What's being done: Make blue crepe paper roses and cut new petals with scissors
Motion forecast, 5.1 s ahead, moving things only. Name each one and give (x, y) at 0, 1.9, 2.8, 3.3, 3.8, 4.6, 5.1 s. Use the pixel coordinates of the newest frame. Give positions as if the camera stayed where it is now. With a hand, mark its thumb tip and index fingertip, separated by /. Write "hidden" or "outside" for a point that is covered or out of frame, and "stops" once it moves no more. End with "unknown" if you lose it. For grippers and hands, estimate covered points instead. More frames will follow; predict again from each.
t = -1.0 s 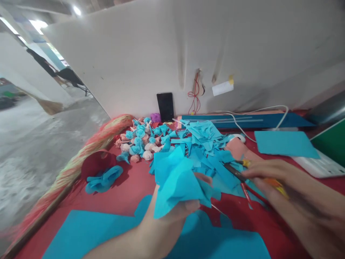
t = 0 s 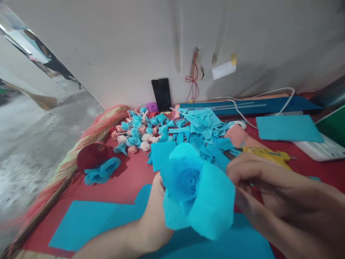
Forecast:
blue crepe paper rose: (195, 190) (176, 164) (181, 162) (193, 176) (193, 176) (191, 177) (187, 177)
left hand: (204, 183)/(194, 183) (198, 172)/(199, 181) (195, 173)/(192, 185) (192, 182)/(190, 188) unknown
right hand: (227, 185)/(229, 195) (206, 183)/(196, 173) (213, 179)/(203, 174) (216, 176)/(210, 183) (221, 181)/(221, 188) (221, 181)/(221, 182) (299, 163)/(297, 153)

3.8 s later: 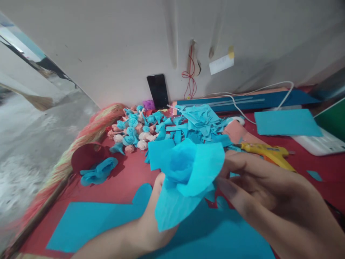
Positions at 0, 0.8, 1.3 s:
blue crepe paper rose: (188, 176) (185, 178) (180, 178)
right hand: (218, 181)/(217, 190) (218, 181)/(217, 182) (298, 158)/(296, 148)

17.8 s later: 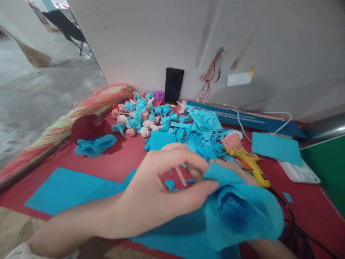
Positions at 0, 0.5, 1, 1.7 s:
blue crepe paper rose: (240, 210) (229, 221) (236, 222) (238, 220)
left hand: (215, 186)/(209, 184) (227, 202)/(224, 210) (233, 213)/(238, 222) (241, 224)/(228, 217)

